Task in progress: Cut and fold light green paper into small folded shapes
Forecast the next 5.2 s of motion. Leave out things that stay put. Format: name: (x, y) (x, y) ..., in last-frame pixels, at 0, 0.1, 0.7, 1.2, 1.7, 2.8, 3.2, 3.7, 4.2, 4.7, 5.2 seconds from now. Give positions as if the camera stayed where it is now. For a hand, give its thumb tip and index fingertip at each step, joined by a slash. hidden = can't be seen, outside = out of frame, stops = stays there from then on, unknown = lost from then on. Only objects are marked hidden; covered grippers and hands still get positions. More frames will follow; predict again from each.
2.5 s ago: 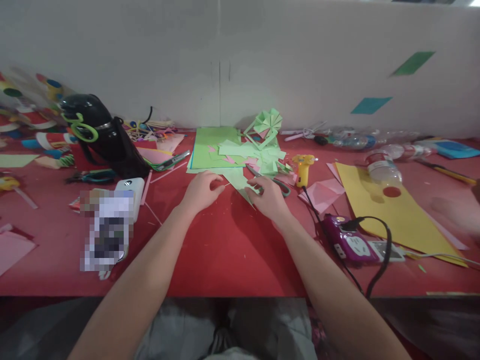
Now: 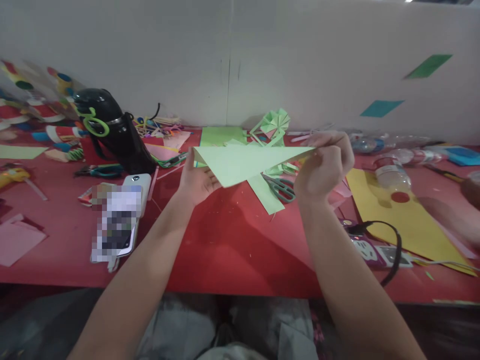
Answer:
light green paper sheet: (244, 162) (251, 163) (254, 169) (234, 175) (243, 175) (236, 200) (232, 210) (233, 212) (227, 210) stops
left hand: (198, 146)/(222, 157) (199, 145)/(223, 157) (220, 174)/(225, 168) (211, 171)/(207, 158) (216, 177)/(227, 169) (234, 179)/(231, 173) (234, 183)/(228, 173) (232, 183)/(220, 168) (230, 182)/(218, 167) (230, 183)/(219, 167) (231, 178)/(223, 168)
right hand: (324, 145)/(304, 144) (328, 151)/(311, 155) (336, 149)/(292, 149) (268, 183)/(262, 172) (283, 153)/(264, 160) (246, 181)/(246, 181) (246, 179)/(245, 177) (250, 175)/(250, 180) stops

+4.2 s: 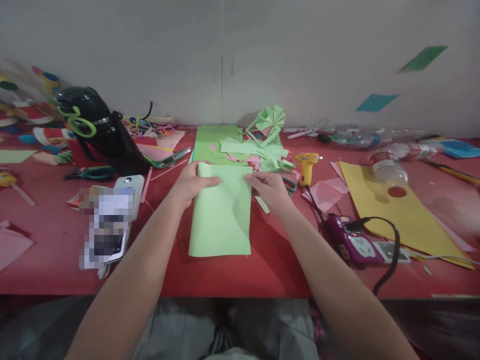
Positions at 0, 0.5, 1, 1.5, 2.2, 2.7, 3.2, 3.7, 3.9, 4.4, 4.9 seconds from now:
light green paper sheet: (222, 210) (221, 211) (222, 209) (226, 211) (225, 221) (224, 224) (222, 223) (227, 214) (231, 208) stops
left hand: (225, 181)/(212, 165) (225, 182)/(213, 166) (225, 177)/(217, 167) (217, 166)/(212, 161) (222, 178)/(211, 168) (221, 178)/(211, 167) (220, 177)/(213, 165) (216, 162)/(211, 168) (210, 159)/(205, 173) (215, 165)/(208, 168) (214, 167)/(207, 167)
right hand: (244, 175)/(246, 185) (244, 177)/(244, 183) (246, 174)/(246, 182) (252, 169)/(257, 182) (254, 173)/(255, 183) (256, 171)/(255, 174) stops

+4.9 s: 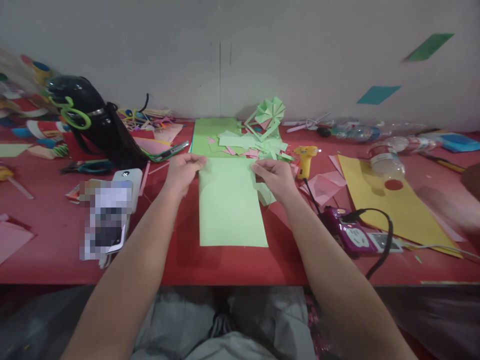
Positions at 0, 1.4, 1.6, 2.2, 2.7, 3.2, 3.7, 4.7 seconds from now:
light green paper sheet: (230, 202) (235, 181) (238, 178) (240, 170) (244, 169) (248, 168) (246, 166) (234, 201)
left hand: (211, 160)/(205, 160) (219, 160)/(212, 173) (220, 162)/(215, 169) (216, 166)/(214, 175) (216, 163)/(213, 170) (222, 167)/(219, 173) (220, 164)/(216, 172) (221, 164)/(213, 159)
right hand: (251, 165)/(250, 168) (265, 155)/(265, 156) (268, 153)/(268, 155) (274, 150)/(273, 154) (278, 149)/(276, 154) (282, 148)/(279, 154) (281, 147)/(277, 152) (238, 174)/(243, 182)

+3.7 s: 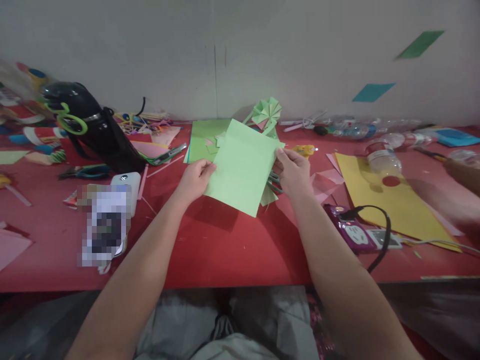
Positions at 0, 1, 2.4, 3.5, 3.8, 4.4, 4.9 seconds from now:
light green paper sheet: (244, 167) (233, 202) (229, 199) (238, 181) (241, 177) (248, 166) (250, 164)
left hand: (217, 166)/(214, 173) (219, 166)/(211, 160) (208, 156)/(205, 164) (228, 167)/(222, 171) (222, 163)/(216, 173) (218, 166)/(223, 169) (217, 163)/(211, 177)
right hand: (278, 147)/(274, 151) (236, 175)/(241, 183) (252, 159)/(255, 172) (269, 148)/(267, 162) (274, 147)/(270, 160) (285, 144)/(276, 153) (286, 143)/(280, 153)

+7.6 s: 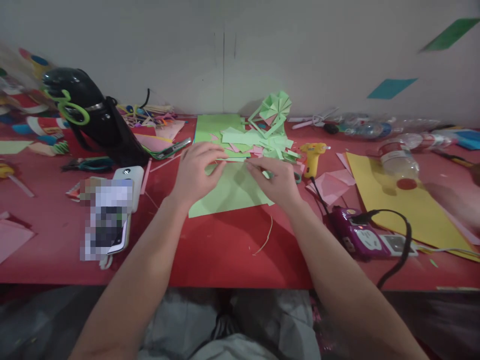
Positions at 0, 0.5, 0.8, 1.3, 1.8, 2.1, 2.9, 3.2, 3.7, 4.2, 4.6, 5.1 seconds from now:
light green paper sheet: (233, 188) (233, 186) (240, 176) (255, 129) (229, 153) (232, 185) (229, 189) (228, 191) stops
left hand: (223, 162)/(227, 160) (213, 162)/(215, 164) (193, 158)/(193, 159) (195, 127)/(220, 144) (211, 153)/(199, 145) (236, 159)/(227, 166) (217, 172)/(225, 160) (220, 174)/(225, 164) (222, 173)/(225, 162) stops
right hand: (250, 165)/(243, 164) (256, 162)/(248, 162) (277, 151)/(269, 152) (293, 147)/(305, 144) (255, 168)/(265, 151) (234, 177)/(236, 149) (258, 176)/(261, 175) (268, 174)/(275, 178) (272, 178)/(275, 184) (268, 180)/(274, 188) (270, 170)/(275, 181) (272, 176)/(276, 183)

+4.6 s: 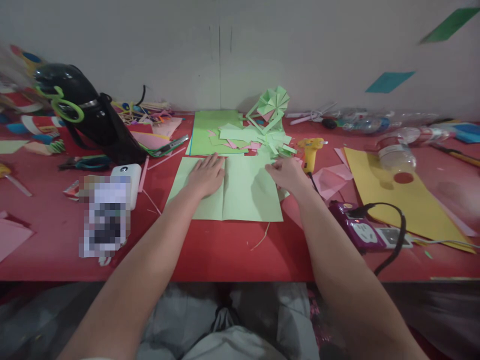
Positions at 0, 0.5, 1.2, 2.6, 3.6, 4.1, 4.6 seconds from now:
light green paper sheet: (224, 188) (224, 188) (224, 189) (226, 184) (224, 181) (224, 182) (225, 172)
left hand: (222, 170)/(224, 158) (222, 169)/(224, 159) (222, 169)/(224, 159) (217, 170)/(218, 159) (215, 166)/(215, 157) (216, 170)/(215, 159) (212, 166)/(208, 150)
right hand: (268, 166)/(273, 177) (270, 172)/(273, 179) (268, 179)/(270, 186) (269, 171)/(270, 178) (264, 167)/(277, 175) (263, 172)/(278, 179) (263, 163)/(273, 171)

